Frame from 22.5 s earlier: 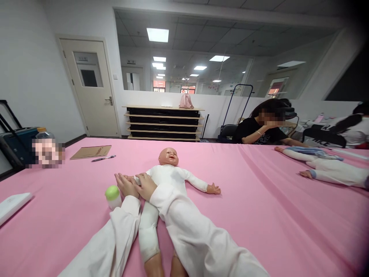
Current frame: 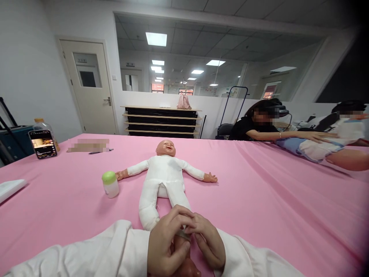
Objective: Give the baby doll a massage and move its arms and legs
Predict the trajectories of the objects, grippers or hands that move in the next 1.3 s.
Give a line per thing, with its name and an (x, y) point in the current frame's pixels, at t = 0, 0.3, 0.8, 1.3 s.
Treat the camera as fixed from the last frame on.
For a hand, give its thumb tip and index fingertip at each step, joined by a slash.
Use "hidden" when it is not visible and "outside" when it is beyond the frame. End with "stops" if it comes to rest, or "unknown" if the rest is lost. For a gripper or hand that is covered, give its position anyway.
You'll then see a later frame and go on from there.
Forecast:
left hand: (187, 245)/(199, 230) (185, 209)/(191, 193) (162, 158)/(159, 155) (162, 161)/(156, 156)
right hand: (197, 236)/(185, 235) (198, 200)/(192, 191) (196, 187)/(194, 186) (197, 187)/(195, 184)

